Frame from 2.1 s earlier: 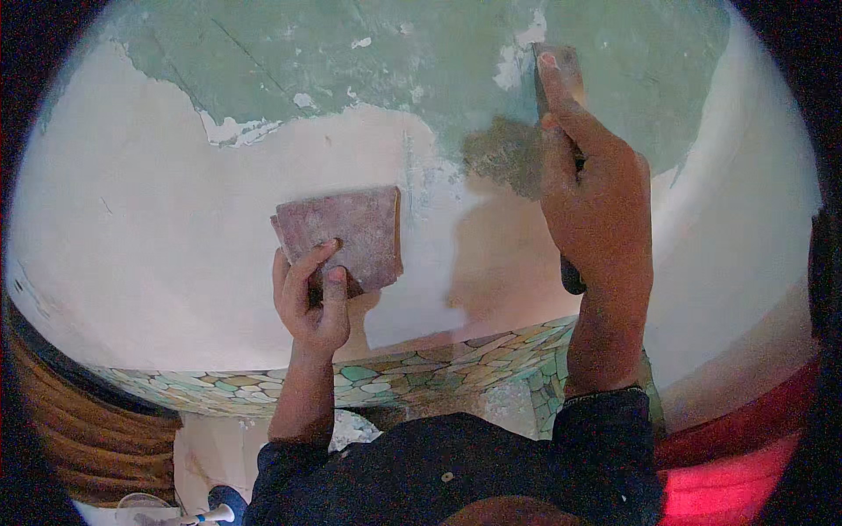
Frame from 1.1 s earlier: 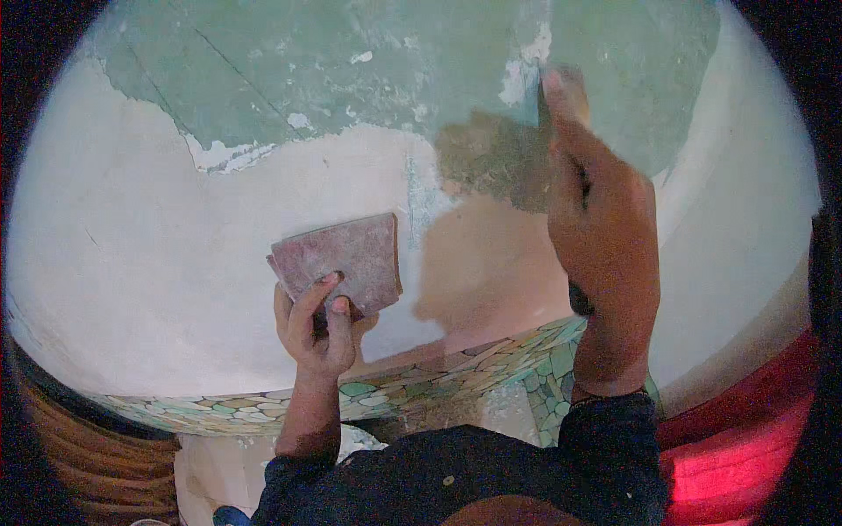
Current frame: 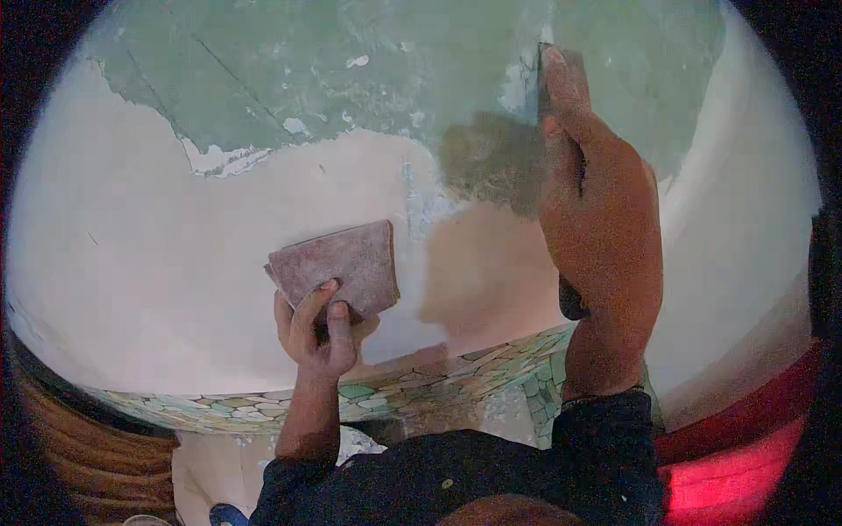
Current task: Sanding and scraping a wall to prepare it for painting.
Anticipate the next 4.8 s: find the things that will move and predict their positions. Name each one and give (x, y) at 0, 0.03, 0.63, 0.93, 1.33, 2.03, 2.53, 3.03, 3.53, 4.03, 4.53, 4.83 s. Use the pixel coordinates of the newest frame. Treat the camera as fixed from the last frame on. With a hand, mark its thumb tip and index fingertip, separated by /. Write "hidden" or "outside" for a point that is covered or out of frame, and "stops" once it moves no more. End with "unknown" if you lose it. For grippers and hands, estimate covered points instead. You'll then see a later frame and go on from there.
metal scraper with black handle: (566, 118) (567, 118) (571, 122) (571, 127) (569, 94) (556, 157) (561, 136) (566, 138) (560, 151) (558, 117) (559, 155) (559, 149)
right hand: (567, 151)/(550, 90) (567, 146)/(551, 84) (571, 138)/(556, 77) (569, 137)/(557, 76) (571, 115)/(556, 53) (546, 174)/(548, 111) (551, 167)/(545, 111) (553, 164)/(548, 103) (555, 170)/(547, 111) (556, 153)/(541, 89) (554, 172)/(539, 111) (556, 165)/(540, 101)

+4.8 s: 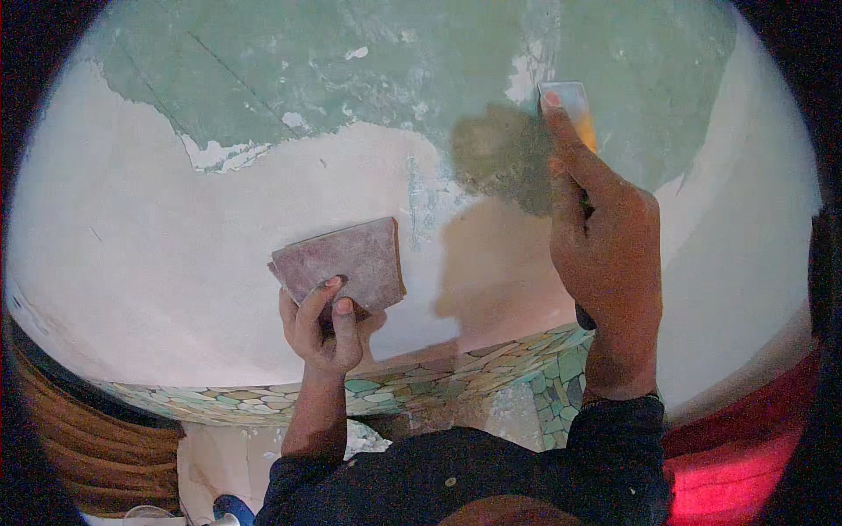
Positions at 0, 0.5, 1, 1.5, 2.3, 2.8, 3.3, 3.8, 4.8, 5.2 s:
metal scraper with black handle: (571, 145) (571, 136) (569, 156) (566, 119) (571, 132) (568, 119) (566, 110) (562, 169) (553, 165) (556, 154)
right hand: (568, 162)/(552, 95) (569, 159)/(546, 94) (562, 167)/(547, 104) (560, 142)/(541, 77) (566, 144)/(548, 85) (566, 137)/(547, 76) (557, 132)/(545, 68) (546, 191)/(556, 134) (545, 179)/(537, 113) (552, 179)/(537, 114)

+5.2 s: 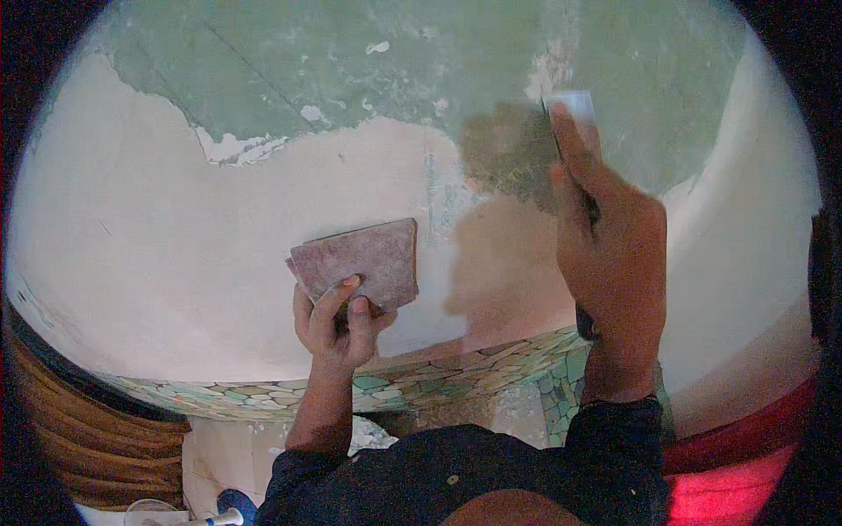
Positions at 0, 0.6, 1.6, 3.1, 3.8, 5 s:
folded reddish sandpaper: (357, 266) (354, 267) (354, 268) (343, 273) (307, 273) (305, 273)
metal scraper with black handle: (574, 153) (576, 164) (568, 153) (515, 233) (529, 223) (522, 210)
left hand: (365, 295)/(353, 279) (361, 295)/(353, 281) (363, 298)/(355, 283) (342, 300)/(332, 281) (308, 303)/(294, 283) (308, 313)/(290, 293)
right hand: (569, 177)/(555, 111) (574, 183)/(557, 125) (555, 188)/(550, 129) (521, 269)/(516, 210) (534, 247)/(513, 196) (508, 228)/(504, 187)

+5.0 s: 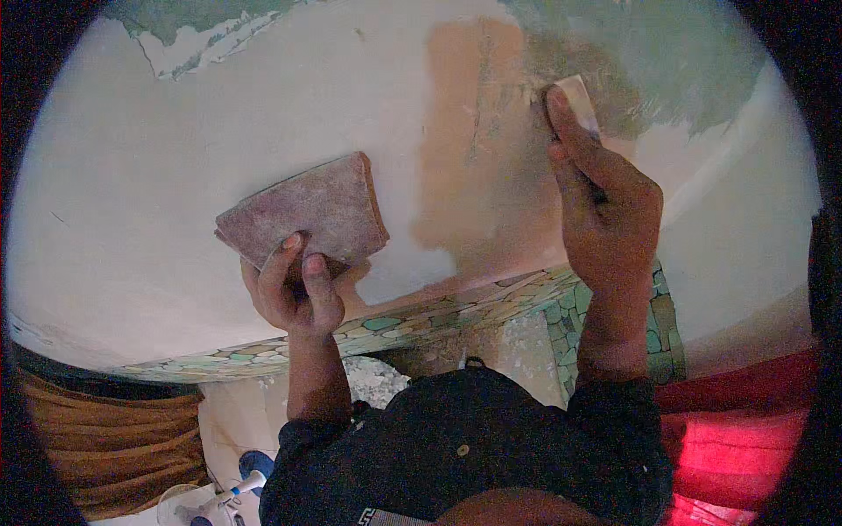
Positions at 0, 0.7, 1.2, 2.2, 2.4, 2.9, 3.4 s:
metal scraper with black handle: (575, 129) (565, 125) (538, 138) (537, 117) (530, 127) (519, 116) (506, 129)
right hand: (557, 149)/(554, 101) (545, 146)/(541, 84) (539, 162)/(557, 93) (523, 148)/(521, 87) (514, 157)/(511, 96) (501, 139)/(499, 79) (491, 137)/(487, 78)

